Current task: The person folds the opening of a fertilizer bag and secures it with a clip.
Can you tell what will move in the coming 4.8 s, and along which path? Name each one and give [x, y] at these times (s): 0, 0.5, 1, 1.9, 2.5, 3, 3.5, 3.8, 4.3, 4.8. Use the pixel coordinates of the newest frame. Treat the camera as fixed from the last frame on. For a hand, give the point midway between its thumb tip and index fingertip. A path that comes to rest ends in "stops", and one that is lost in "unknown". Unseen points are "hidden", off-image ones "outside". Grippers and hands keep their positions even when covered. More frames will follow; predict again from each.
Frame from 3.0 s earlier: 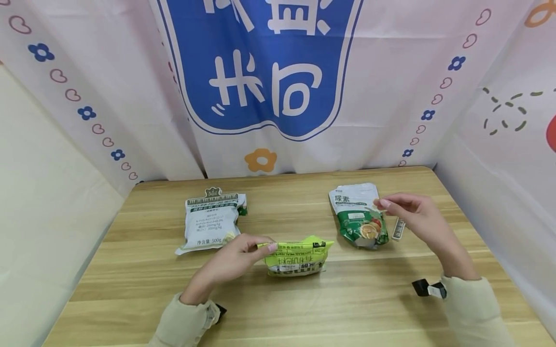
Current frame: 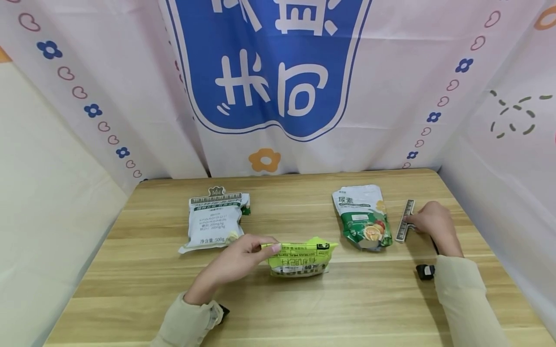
piano-key patterned clip: [407, 221] [406, 221] [404, 219] [409, 209] [402, 206] [378, 194] [361, 197] [350, 203] [340, 225] [335, 233]
right hand: [403, 224] [404, 222] [399, 218] [402, 209] [390, 203] [374, 199] [361, 202] [351, 210] [343, 232] [337, 240]

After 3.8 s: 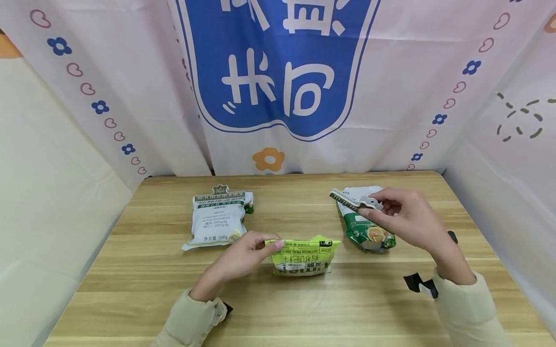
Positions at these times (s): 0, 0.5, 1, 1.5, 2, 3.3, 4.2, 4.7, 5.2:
piano-key patterned clip: [354, 203] [345, 225] [339, 233] [335, 232] [328, 234] [304, 243] [297, 243] stops
right hand: [355, 210] [347, 232] [341, 240] [339, 241] [331, 241] [305, 247] [295, 246] stops

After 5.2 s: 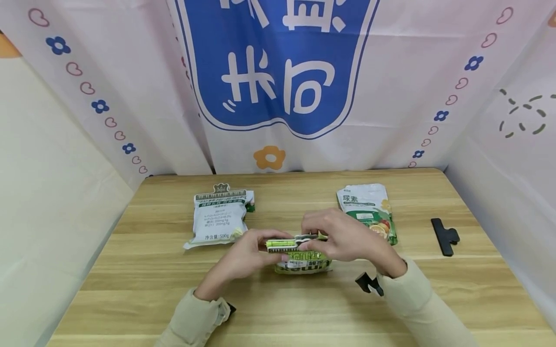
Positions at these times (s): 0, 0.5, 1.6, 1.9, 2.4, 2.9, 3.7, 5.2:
lime-green fertilizer bag: [302, 257] [302, 257] [303, 255] [305, 253] [304, 252] [304, 252] [302, 247] [298, 227]
piano-key patterned clip: [298, 243] [299, 243] [304, 238] [304, 232] [304, 230] [304, 229] [300, 221] [298, 197]
left hand: [284, 249] [284, 248] [283, 244] [283, 247] [283, 253] [283, 252] [283, 248] [274, 216]
right hand: [296, 247] [293, 248] [306, 252] [310, 254] [310, 256] [308, 256] [307, 252] [303, 229]

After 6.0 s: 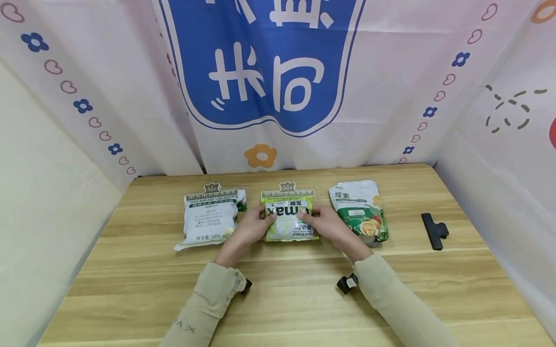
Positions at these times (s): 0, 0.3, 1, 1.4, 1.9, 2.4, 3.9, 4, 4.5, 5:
left hand: [267, 211] [266, 209] [265, 209] [265, 209] [263, 210] [263, 209] [292, 198] [297, 200] [310, 199] [324, 200]
right hand: [291, 216] [293, 214] [293, 214] [294, 216] [294, 216] [293, 214] [329, 197] [336, 196] [366, 191] [377, 197]

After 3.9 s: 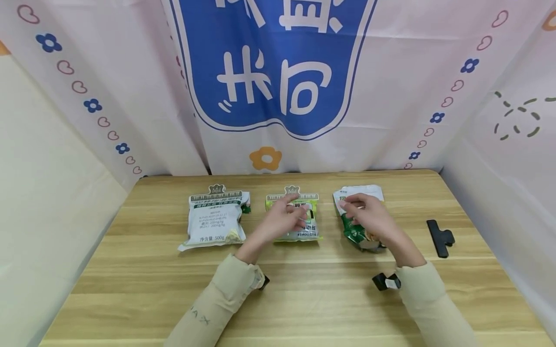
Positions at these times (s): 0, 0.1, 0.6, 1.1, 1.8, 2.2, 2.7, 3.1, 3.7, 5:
green and white urea bag with fruit picture: [363, 218] [363, 218] [363, 218] [363, 218] [364, 218] [364, 218] [365, 218] [365, 216] [364, 211] [324, 230]
left hand: [297, 201] [301, 203] [315, 203] [328, 204] [338, 210] [339, 209] [341, 210] [345, 213] [340, 212] [298, 227]
right hand: [334, 201] [340, 200] [371, 196] [382, 202] [374, 210] [373, 212] [373, 212] [375, 208] [373, 204] [331, 223]

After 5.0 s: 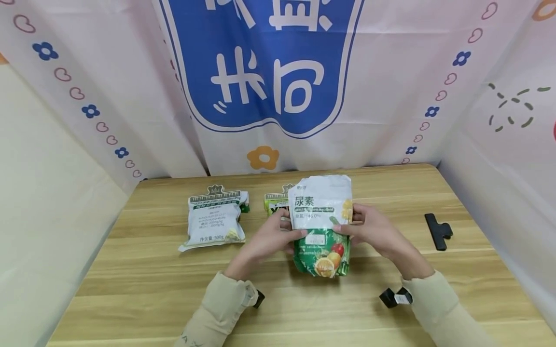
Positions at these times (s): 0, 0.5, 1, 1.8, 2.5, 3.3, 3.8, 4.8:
green and white urea bag with fruit picture: [321, 227] [310, 240] [303, 252] [301, 256] [301, 253] stops
left hand: [296, 225] [287, 246] [279, 252] [278, 255] [278, 238] stops
right hand: [328, 219] [317, 238] [310, 245] [309, 251] [309, 239] [309, 241] [311, 239] [312, 234]

